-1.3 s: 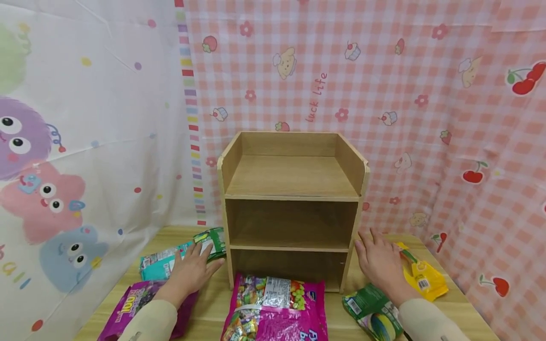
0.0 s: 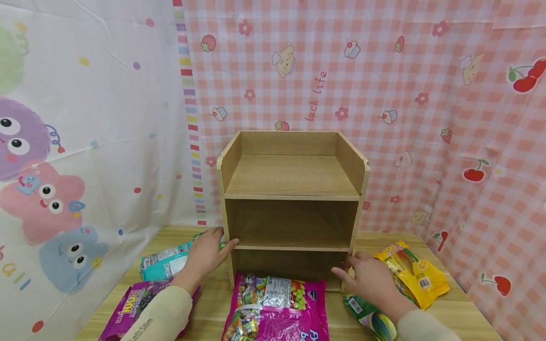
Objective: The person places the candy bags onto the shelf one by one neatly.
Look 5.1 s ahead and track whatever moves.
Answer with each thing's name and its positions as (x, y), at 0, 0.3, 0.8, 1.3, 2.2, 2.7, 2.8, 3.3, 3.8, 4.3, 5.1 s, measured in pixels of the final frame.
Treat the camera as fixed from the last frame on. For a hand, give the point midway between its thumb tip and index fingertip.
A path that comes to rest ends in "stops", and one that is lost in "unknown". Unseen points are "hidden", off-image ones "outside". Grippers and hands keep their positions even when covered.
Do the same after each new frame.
large pink Fruit Ball candy bag: (276, 311) (276, 311) (276, 311) (276, 311) (276, 310) (276, 306) (276, 303) (278, 297) (280, 301) (286, 282) (287, 288)
right hand: (334, 266) (310, 278) (294, 273) (290, 277) (290, 276) (286, 279) (285, 276) (283, 267) (289, 276) (295, 261) (302, 276)

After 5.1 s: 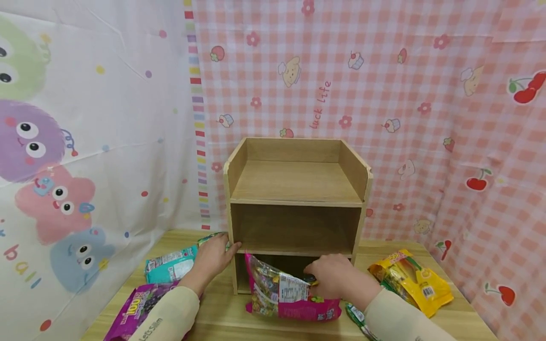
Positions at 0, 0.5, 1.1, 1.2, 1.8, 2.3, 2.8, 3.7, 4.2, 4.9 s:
large pink Fruit Ball candy bag: (291, 292) (291, 290) (293, 291) (293, 290) (295, 285) (296, 293) (294, 293) (298, 258) (313, 194) (305, 178)
right hand: (305, 280) (306, 277) (311, 275) (318, 274) (325, 273) (311, 284) (311, 284) (319, 225) (334, 161) (297, 164)

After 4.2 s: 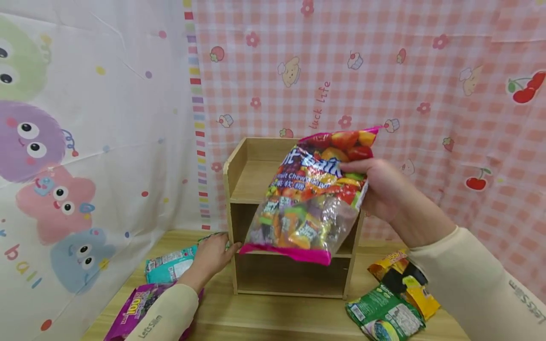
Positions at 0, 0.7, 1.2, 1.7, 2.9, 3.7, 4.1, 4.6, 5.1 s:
large pink Fruit Ball candy bag: (312, 193) (304, 178) (306, 179) (306, 180) (310, 171) stops
right hand: (333, 161) (296, 164) (298, 180) (293, 181) (298, 180) (299, 176) (299, 177) (303, 180) (318, 205)

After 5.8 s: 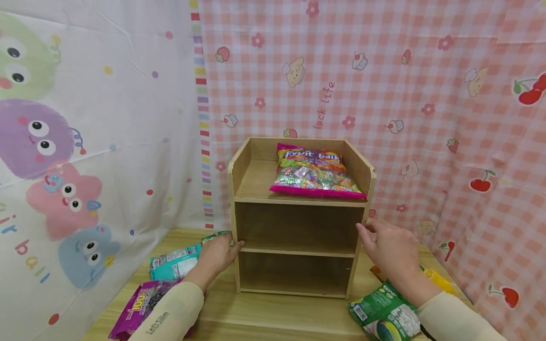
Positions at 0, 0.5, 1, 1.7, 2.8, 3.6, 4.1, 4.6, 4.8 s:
green Fox's candy bag: (217, 239) (217, 239) (217, 239) (217, 239) (217, 239) (217, 239) (226, 243) stops
left hand: (239, 242) (240, 240) (239, 242) (235, 230) (183, 252) (213, 256) (220, 253) stops
right hand: (356, 225) (357, 226) (348, 240) (350, 248) stops

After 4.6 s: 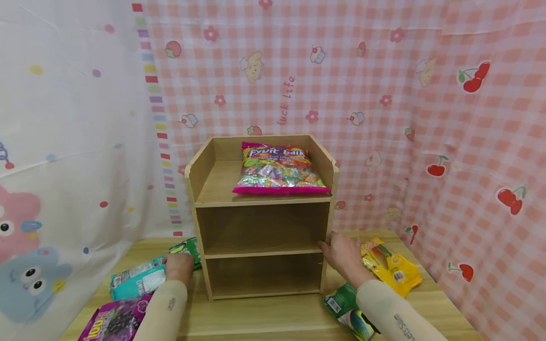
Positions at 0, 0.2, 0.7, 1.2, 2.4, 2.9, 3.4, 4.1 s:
green Fox's candy bag: (186, 254) (186, 253) (184, 253) (185, 267) (174, 258) (153, 215) (145, 167) (185, 134)
left hand: (188, 262) (188, 258) (179, 233) (187, 260) (167, 246) (142, 207) (131, 159) (170, 127)

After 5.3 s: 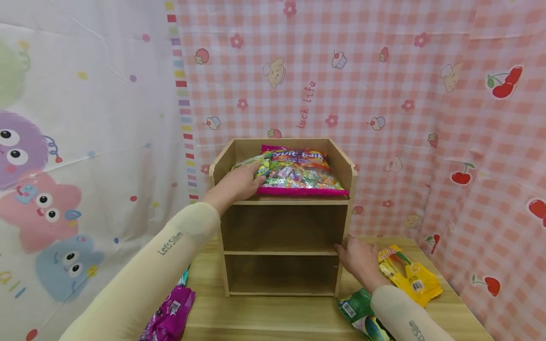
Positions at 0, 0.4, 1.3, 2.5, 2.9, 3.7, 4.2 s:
left hand: (262, 168) (260, 171) (253, 177) (264, 178) (262, 186) (243, 183) (241, 183)

